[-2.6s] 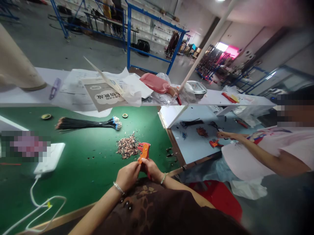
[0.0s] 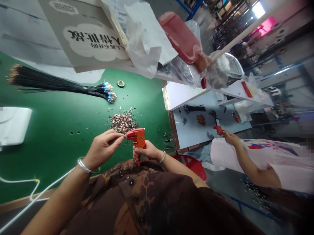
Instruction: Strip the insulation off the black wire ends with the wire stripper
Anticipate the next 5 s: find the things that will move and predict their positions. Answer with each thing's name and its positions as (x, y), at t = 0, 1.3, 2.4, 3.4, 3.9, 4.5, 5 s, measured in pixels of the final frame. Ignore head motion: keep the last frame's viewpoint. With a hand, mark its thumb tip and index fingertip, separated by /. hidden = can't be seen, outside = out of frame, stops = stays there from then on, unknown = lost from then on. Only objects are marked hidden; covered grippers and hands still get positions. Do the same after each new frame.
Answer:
orange and red wire stripper: (139, 139) (143, 143) (142, 143) (142, 137) (145, 130) (143, 131) (144, 139)
single black wire: (124, 136) (118, 143) (124, 142) (120, 139) (123, 143) (115, 146) (122, 143)
left hand: (123, 138)/(124, 137) (116, 147)/(116, 144) (122, 147)/(124, 144) (119, 143)/(117, 142) (122, 146)/(121, 146) (114, 149)/(114, 148) (122, 146)/(121, 146)
right hand: (135, 150)/(136, 153) (142, 156)/(138, 154) (141, 156)/(137, 156) (137, 148)/(140, 150) (135, 144)/(136, 138) (137, 142)/(138, 138) (140, 153)/(137, 148)

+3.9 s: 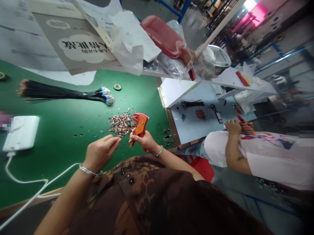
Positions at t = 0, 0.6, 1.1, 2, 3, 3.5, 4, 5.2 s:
orange and red wire stripper: (141, 125) (140, 127) (141, 134) (139, 136) (141, 131) (140, 125) (145, 122) (138, 131)
single black wire: (121, 138) (113, 141) (119, 137) (122, 140) (118, 134) (125, 140) (109, 145) (126, 147)
left hand: (120, 140)/(119, 141) (112, 143)/(113, 143) (119, 140)/(120, 141) (121, 143)/(122, 145) (119, 136)/(118, 138) (124, 142)/(123, 142) (109, 148)/(109, 149) (125, 149)/(125, 151)
right hand: (132, 137)/(133, 134) (135, 137)/(136, 134) (138, 147)/(135, 142) (141, 148)/(136, 148) (139, 142)/(136, 141) (131, 137)/(133, 132) (138, 130)/(140, 129) (131, 144)/(133, 137)

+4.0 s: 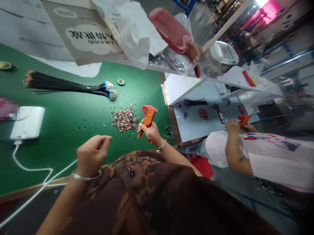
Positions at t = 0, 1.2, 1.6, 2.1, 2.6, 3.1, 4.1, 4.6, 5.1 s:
orange and red wire stripper: (148, 117) (140, 126) (143, 125) (141, 138) (143, 138) (143, 138) (140, 125) (145, 126) (143, 128)
single black wire: (112, 138) (128, 141) (122, 142) (125, 144) (122, 160) (116, 149) (117, 128) (132, 131) (135, 132)
left hand: (112, 140)/(112, 142) (128, 143)/(127, 145) (122, 143)/(121, 144) (126, 145)/(125, 146) (122, 164)/(123, 164) (115, 151)/(114, 151) (118, 129)/(118, 130) (132, 132)/(130, 133) (135, 134)/(133, 136)
right hand: (140, 125)/(142, 125) (133, 138)/(135, 132) (138, 134)/(139, 130) (133, 144)/(133, 137) (130, 158)/(134, 157) (145, 129)/(142, 123) (141, 137)/(135, 133) (142, 142)/(137, 134) (140, 143)/(137, 134)

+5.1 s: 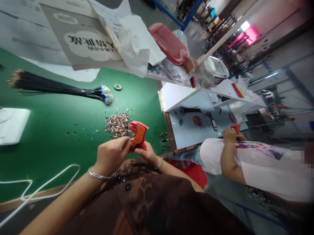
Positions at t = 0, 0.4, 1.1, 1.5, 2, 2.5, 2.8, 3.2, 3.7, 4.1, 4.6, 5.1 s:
orange and red wire stripper: (139, 134) (139, 134) (139, 135) (139, 135) (138, 135) (146, 129) (151, 130) (138, 142) (137, 141) (139, 140) (138, 136) (138, 134)
single black wire: (130, 139) (132, 138) (133, 138) (133, 139) (132, 138) (122, 135) (92, 133) (116, 138) (122, 138) (125, 139) (120, 134) (119, 133)
left hand: (130, 141)/(128, 143) (132, 141)/(129, 145) (132, 141)/(130, 146) (132, 142)/(130, 145) (132, 141)/(131, 144) (119, 139)/(120, 139) (91, 138)/(92, 133) (115, 141)/(116, 140) (121, 141)/(123, 141) (124, 142)/(125, 141) (119, 139)/(120, 135) (120, 135)/(119, 135)
right hand: (135, 151)/(132, 141) (135, 150)/(132, 142) (134, 149)/(131, 144) (134, 148)/(133, 146) (133, 147)/(134, 148) (145, 138)/(140, 134) (148, 139)/(146, 135) (139, 155)/(131, 148) (138, 155)/(130, 151) (139, 150)/(134, 153) (135, 145)/(137, 150) (137, 144)/(132, 145)

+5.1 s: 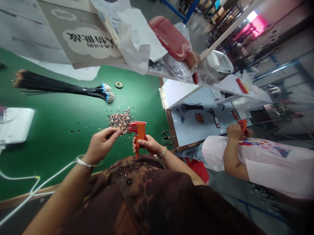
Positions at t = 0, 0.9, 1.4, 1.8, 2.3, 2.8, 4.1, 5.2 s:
orange and red wire stripper: (140, 132) (149, 123) (141, 137) (139, 138) (139, 138) (139, 138) (144, 121) (137, 132)
single black wire: (121, 131) (106, 142) (123, 137) (124, 138) (125, 138) (125, 137) (123, 136) (131, 136)
left hand: (122, 133)/(122, 133) (106, 145)/(106, 144) (123, 140)/(121, 139) (125, 141)/(124, 140) (126, 142)/(125, 141) (126, 141)/(125, 140) (122, 139)/(121, 138) (130, 138)/(130, 137)
right hand: (139, 142)/(135, 142) (142, 130)/(143, 129) (140, 151)/(137, 148) (139, 152)/(135, 151) (137, 149)/(139, 152) (136, 150)/(136, 150) (139, 130)/(140, 127) (130, 148)/(132, 140)

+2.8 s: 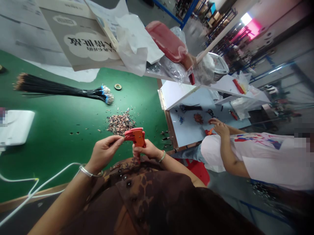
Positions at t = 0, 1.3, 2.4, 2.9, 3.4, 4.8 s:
orange and red wire stripper: (138, 138) (142, 122) (136, 133) (137, 133) (136, 132) (139, 137)
single black wire: (124, 137) (122, 136) (130, 136) (131, 137) (132, 137) (125, 135)
right hand: (135, 150)/(135, 150) (138, 130)/(139, 128) (129, 148)/(131, 141) (128, 143)/(132, 143) (129, 141)/(133, 141) (135, 148)/(137, 148)

